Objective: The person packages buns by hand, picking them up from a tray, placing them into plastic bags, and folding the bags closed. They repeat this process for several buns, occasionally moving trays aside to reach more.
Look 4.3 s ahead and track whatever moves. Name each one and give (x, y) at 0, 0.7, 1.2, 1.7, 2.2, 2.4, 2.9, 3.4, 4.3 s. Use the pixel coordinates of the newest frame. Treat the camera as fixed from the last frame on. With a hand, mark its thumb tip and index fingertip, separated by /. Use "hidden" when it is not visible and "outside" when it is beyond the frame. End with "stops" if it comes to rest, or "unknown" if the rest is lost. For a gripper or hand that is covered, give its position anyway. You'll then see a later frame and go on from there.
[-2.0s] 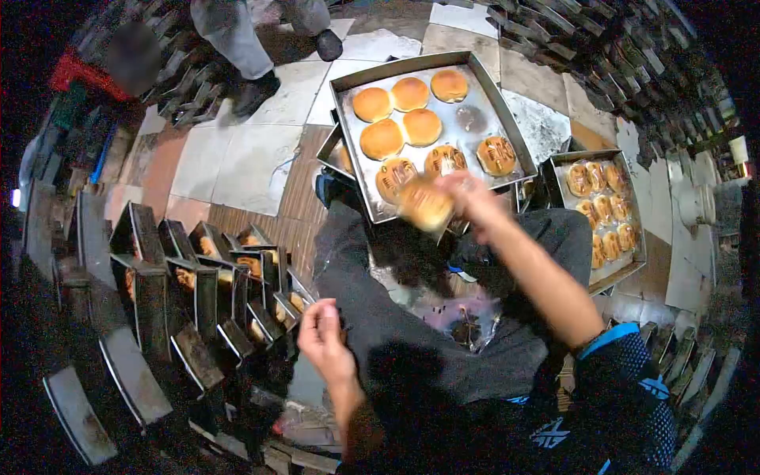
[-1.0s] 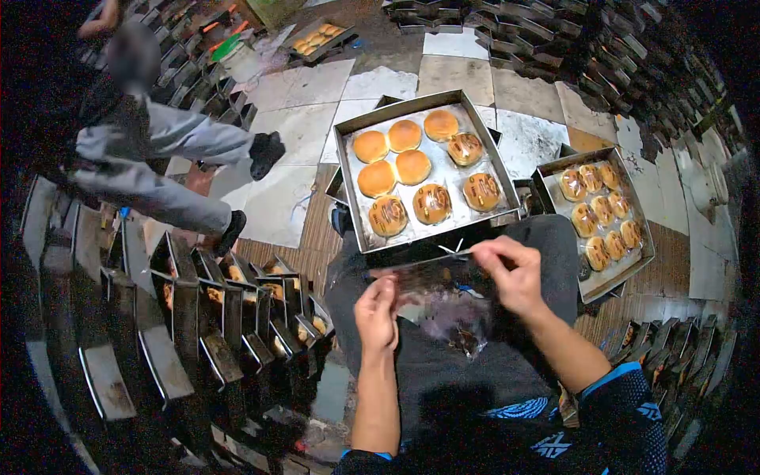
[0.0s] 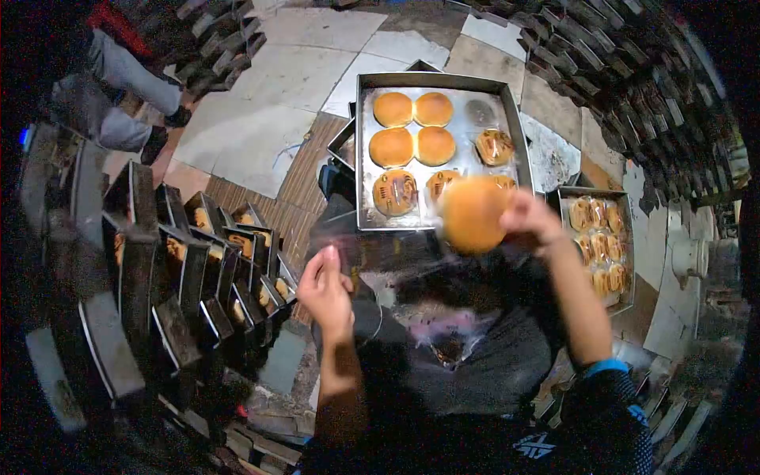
round golden bun: (474, 214) (332, 304) (324, 297) (393, 355) (357, 293) (356, 286) (344, 314) (488, 108) (488, 108)
clear printed plastic bag: (386, 261) (355, 289) (333, 289) (390, 331) (360, 285) (359, 282) (341, 312) (488, 108) (488, 108)
left hand: (331, 253)/(332, 249) (286, 349)/(332, 298) (282, 344)/(330, 297) (357, 395)/(350, 381) (332, 320)/(327, 319) (302, 321)/(298, 319) (301, 320)/(308, 324) (441, 312)/(439, 304) (318, 275)/(318, 271)
right hand: (499, 221)/(485, 195) (423, 420)/(407, 413) (451, 423)/(444, 414) (450, 367)/(448, 357) (359, 303)/(360, 302) (385, 264)/(391, 278) (361, 342)/(348, 309) (503, 147)/(502, 152) (455, 162)/(451, 173)

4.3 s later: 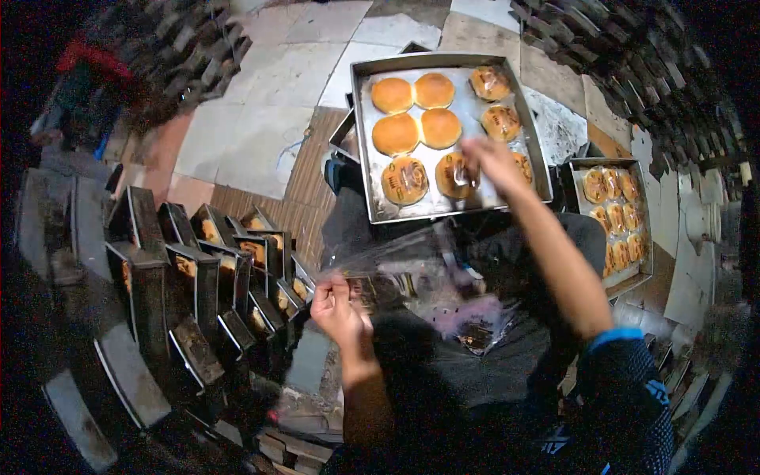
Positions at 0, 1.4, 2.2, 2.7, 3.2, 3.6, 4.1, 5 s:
round golden bun: (439, 128) (415, 318) (423, 323) (402, 336) (369, 277) (375, 344) (446, 143) (455, 125)
clear printed plastic bag: (389, 273) (418, 299) (414, 312) (402, 329) (370, 274) (375, 341) (448, 142) (455, 125)
left hand: (335, 278)/(334, 273) (421, 386)/(415, 331) (386, 366)/(423, 324) (357, 383)/(346, 384) (312, 311)/(320, 314) (345, 386)/(342, 384) (445, 301)/(431, 291) (416, 290)/(417, 284)
right hand: (465, 143)/(461, 155) (471, 413)/(456, 416) (482, 400)/(492, 388) (455, 343)/(455, 339) (395, 242)/(403, 251) (430, 328)/(436, 321) (473, 139)/(475, 146) (514, 278)/(512, 267)

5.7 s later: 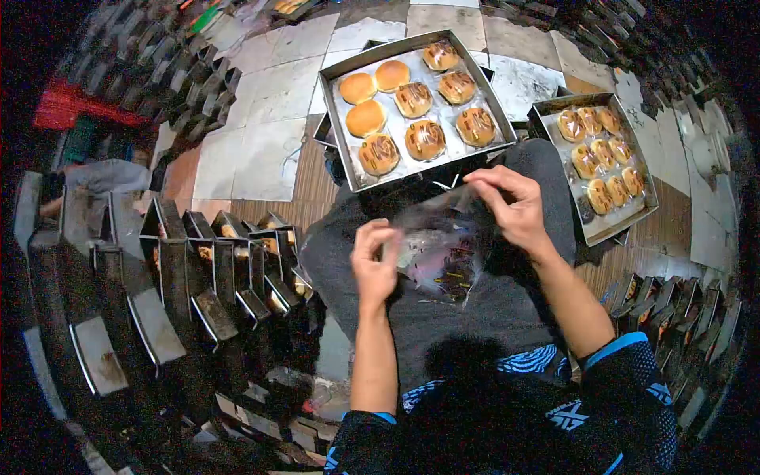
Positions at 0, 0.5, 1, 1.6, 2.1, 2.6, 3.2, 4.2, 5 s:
round golden bun: (365, 119) (365, 119) (367, 108) (343, 248) (366, 244) (394, 282) (352, 258) (355, 284) (371, 115)
clear printed plastic bag: (437, 232) (358, 243) (355, 235) (341, 241) (366, 236) (392, 267) (366, 255) (360, 285) (371, 115)
left hand: (399, 237)/(389, 226) (290, 248)/(291, 244) (287, 234)/(298, 238) (352, 295)/(344, 219) (336, 273)/(363, 229) (358, 285)/(376, 255) (315, 291)/(305, 286) (299, 293)/(304, 294) (426, 238)/(395, 204)
right hand: (470, 193)/(465, 186) (367, 105)/(382, 107) (374, 98)/(376, 101) (400, 317)/(362, 295) (407, 348)/(401, 333) (417, 283)/(416, 270) (371, 243)/(369, 235) (351, 283)/(330, 259) (469, 221)/(463, 216)

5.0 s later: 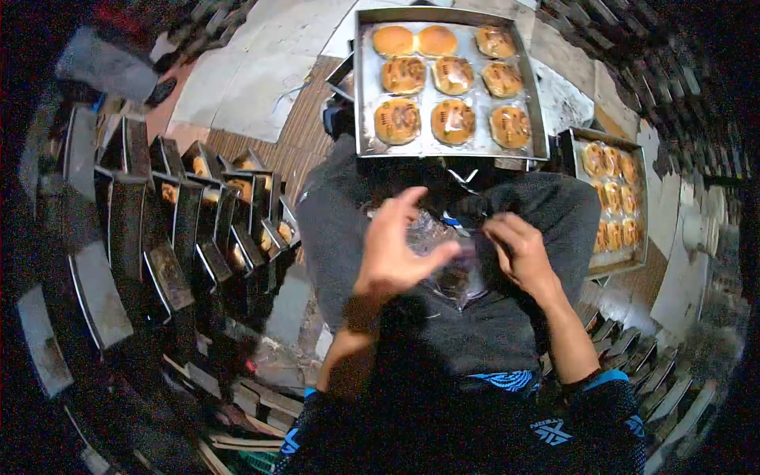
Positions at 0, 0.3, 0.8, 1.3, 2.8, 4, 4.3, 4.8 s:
round golden bun: (436, 42) (436, 42) (443, 44) (484, 60) (410, 278) (371, 275) (335, 244) (457, 38)
clear printed plastic bag: hidden (432, 219) (389, 222) (379, 191) (400, 248) (372, 274) (334, 244) (457, 38)
left hand: (449, 245)/(425, 195) (387, 189)/(388, 183) (299, 203)/(308, 194) (305, 173)/(309, 174) (378, 287)/(400, 247) (333, 316)/(328, 316) (279, 236)/(285, 236) (443, 251)/(439, 241)
right hand: (494, 235)/(490, 228) (519, 198)/(519, 192) (448, 20)/(451, 31) (510, 46)/(492, 44) (471, 338)/(481, 331) (403, 271)/(411, 281) (345, 270)/(327, 227) (472, 109)/(471, 111)

